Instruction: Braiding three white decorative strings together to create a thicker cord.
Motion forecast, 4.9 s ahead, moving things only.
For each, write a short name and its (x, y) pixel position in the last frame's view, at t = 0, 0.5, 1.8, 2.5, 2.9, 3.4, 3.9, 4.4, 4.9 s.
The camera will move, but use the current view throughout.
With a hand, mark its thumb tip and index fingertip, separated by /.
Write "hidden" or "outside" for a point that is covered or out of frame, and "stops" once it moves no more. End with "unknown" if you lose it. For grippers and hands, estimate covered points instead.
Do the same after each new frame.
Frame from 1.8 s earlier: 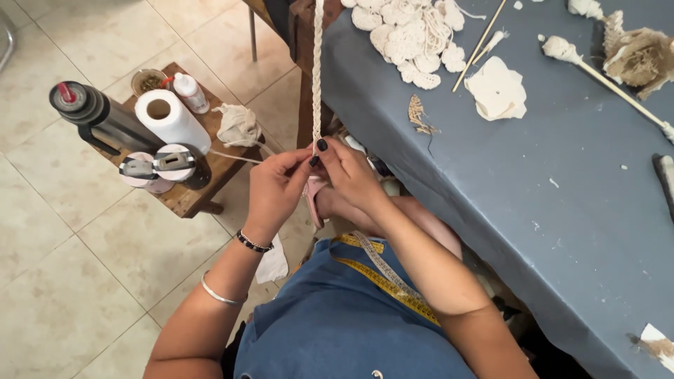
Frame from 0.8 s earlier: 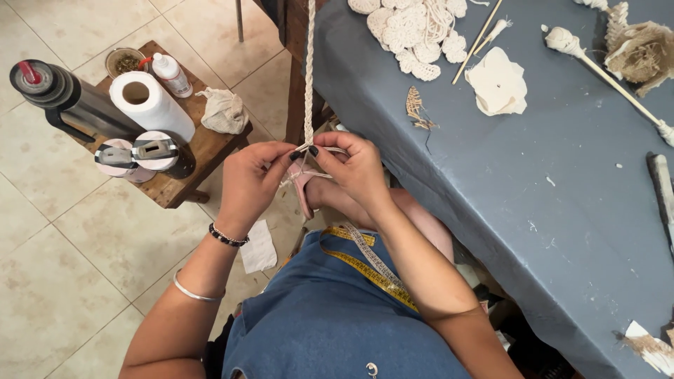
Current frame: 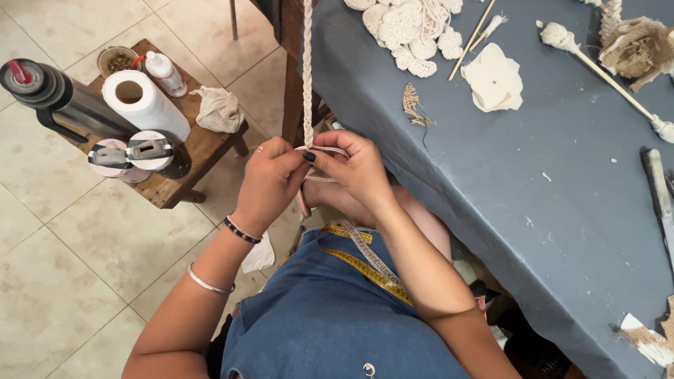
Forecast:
left hand: (309, 162)/(309, 163) (306, 154)/(302, 146) (300, 153)/(300, 150) (304, 156)/(304, 146) (297, 159)/(297, 156) (309, 167)/(304, 169) (310, 171)/(304, 165) (308, 153)/(308, 153) (310, 156)/(311, 151)
right hand: (310, 155)/(310, 143) (313, 155)/(314, 139) (331, 173)/(323, 170) (308, 154)/(308, 144) (309, 156)/(310, 145) (308, 159)/(308, 147) (312, 160)/(312, 145) (321, 163)/(319, 154) (309, 171)/(310, 172)

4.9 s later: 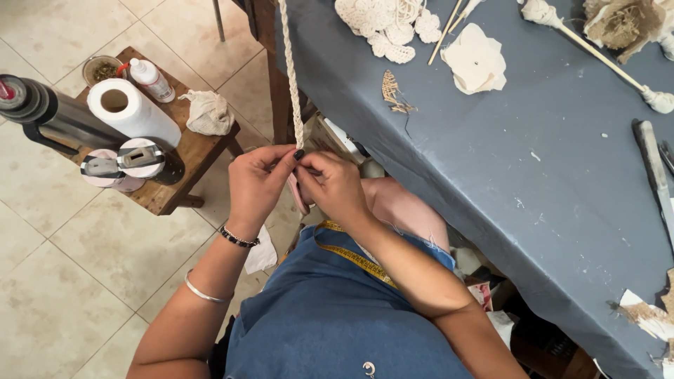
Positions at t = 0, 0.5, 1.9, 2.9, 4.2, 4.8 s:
left hand: (295, 152)/(295, 147) (297, 154)/(297, 143) (306, 178)/(303, 181) (293, 159)/(295, 158) (296, 161)/(297, 153) (297, 166)/(294, 156)
right hand: (295, 167)/(296, 168) (304, 149)/(301, 136) (299, 162)/(300, 154) (303, 163)/(302, 153) (310, 157)/(306, 153) (302, 164)/(304, 156)

